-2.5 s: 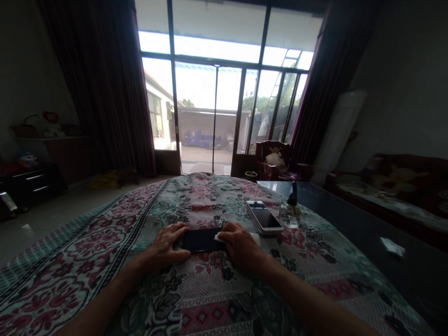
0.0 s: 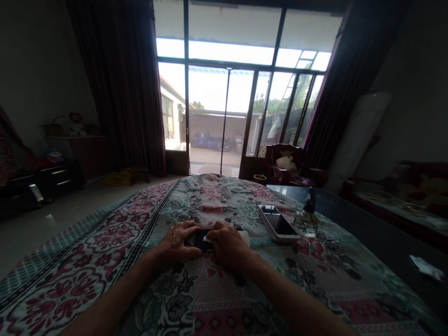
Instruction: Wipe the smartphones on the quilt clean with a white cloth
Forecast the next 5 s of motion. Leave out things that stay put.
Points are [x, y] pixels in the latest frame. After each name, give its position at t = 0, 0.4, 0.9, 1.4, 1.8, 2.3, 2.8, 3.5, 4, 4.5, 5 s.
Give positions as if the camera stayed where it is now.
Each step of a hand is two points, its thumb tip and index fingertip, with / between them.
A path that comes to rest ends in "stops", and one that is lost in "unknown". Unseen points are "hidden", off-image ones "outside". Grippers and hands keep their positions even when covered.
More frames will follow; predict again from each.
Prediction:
dark blue smartphone: [209, 239] [212, 241] [212, 241] [220, 237] [221, 238] [214, 241] [212, 241] [211, 241] [214, 241] stops
white cloth: [208, 238] [202, 233] [201, 233] [202, 249] [205, 250] [232, 230] [208, 239] [211, 230] [196, 237] [219, 232] [211, 245]
right hand: [212, 241]/[208, 247] [203, 237]/[199, 239] [203, 237]/[199, 240] [205, 257]/[201, 259] [207, 260]/[205, 258] [236, 233]/[231, 237] [211, 249]/[206, 244] [214, 240]/[209, 236] [198, 247]/[193, 241] [224, 238]/[217, 239] [218, 249]/[210, 250]

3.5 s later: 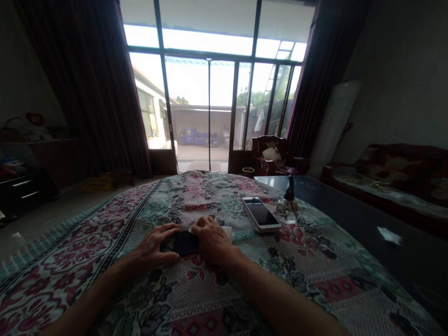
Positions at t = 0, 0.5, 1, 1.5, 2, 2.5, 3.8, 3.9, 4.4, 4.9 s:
white cloth: [193, 230] [177, 239] [201, 230] [193, 245] [215, 225] [219, 240] [205, 229] [202, 228] [200, 243] [188, 239]
right hand: [196, 239]/[191, 235] [179, 249]/[173, 244] [206, 235]/[199, 238] [199, 248]/[192, 251] [221, 228]/[212, 230] [225, 241]/[216, 244] [212, 231]/[204, 236] [210, 231]/[202, 235] [208, 245]/[200, 252] [193, 248]/[188, 247]

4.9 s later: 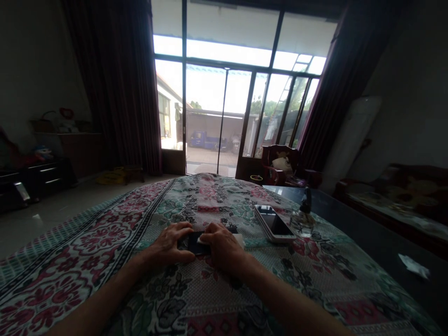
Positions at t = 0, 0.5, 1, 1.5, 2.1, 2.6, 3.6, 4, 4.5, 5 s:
white cloth: [202, 239] [197, 231] [194, 248] [199, 233] [195, 246] [221, 229] [220, 227] [205, 232] [214, 228] [202, 235]
right hand: [206, 249]/[201, 247] [202, 236]/[196, 237] [200, 253]/[194, 257] [203, 238]/[196, 238] [199, 251]/[193, 252] [226, 230]/[220, 235] [225, 231]/[218, 234] [206, 248]/[202, 234] [215, 237]/[210, 236] [204, 253]/[201, 236]

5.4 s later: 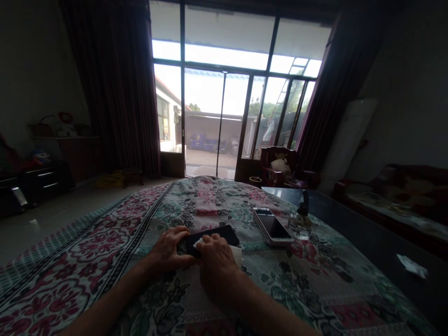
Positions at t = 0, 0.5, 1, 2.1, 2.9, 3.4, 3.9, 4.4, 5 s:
white cloth: [199, 244] [220, 233] [201, 244] [196, 244] [207, 232] [198, 237] [222, 229] [209, 250] [212, 234]
right hand: [201, 258]/[197, 251] [221, 253]/[214, 238] [203, 266]/[198, 246] [200, 260]/[193, 247] [210, 245]/[203, 233] [197, 243]/[195, 241] [219, 233]/[217, 229] [193, 253]/[188, 255] [210, 239]/[208, 233]

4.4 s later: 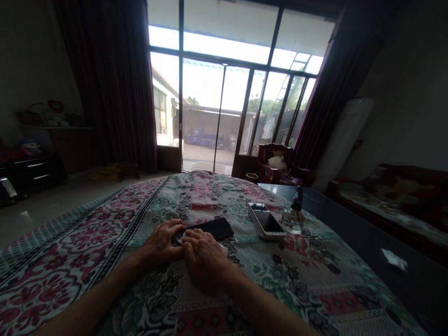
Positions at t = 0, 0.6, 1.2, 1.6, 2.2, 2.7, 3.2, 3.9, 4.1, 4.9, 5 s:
white cloth: [203, 243] [207, 227] [211, 225] [206, 232] [220, 224] [192, 240] [216, 231] [200, 228] [219, 222] [200, 227] [212, 225]
right hand: [187, 245]/[182, 247] [205, 232]/[203, 226] [211, 227]/[207, 232] [202, 243]/[203, 234] [218, 230]/[217, 234] [189, 252]/[189, 245] [211, 239]/[212, 240] [201, 233]/[198, 232] [218, 223]/[215, 225] [202, 232]/[200, 237] [210, 226]/[208, 232]

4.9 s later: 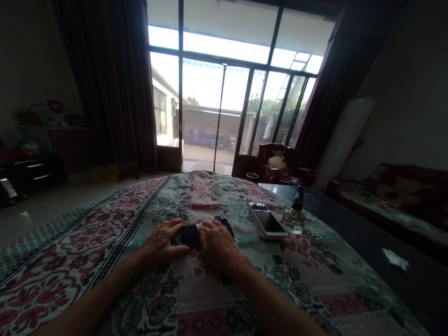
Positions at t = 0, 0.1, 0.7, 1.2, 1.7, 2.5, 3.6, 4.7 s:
white cloth: [200, 227] [213, 225] [188, 234] [208, 227] [191, 230] [217, 223] [256, 246] [230, 241]
right hand: [202, 232]/[200, 237] [210, 226]/[209, 232] [184, 251]/[180, 246] [205, 230]/[203, 227] [188, 243]/[187, 233] [210, 231]/[210, 227] [219, 238]/[220, 244] [199, 238]/[195, 240]

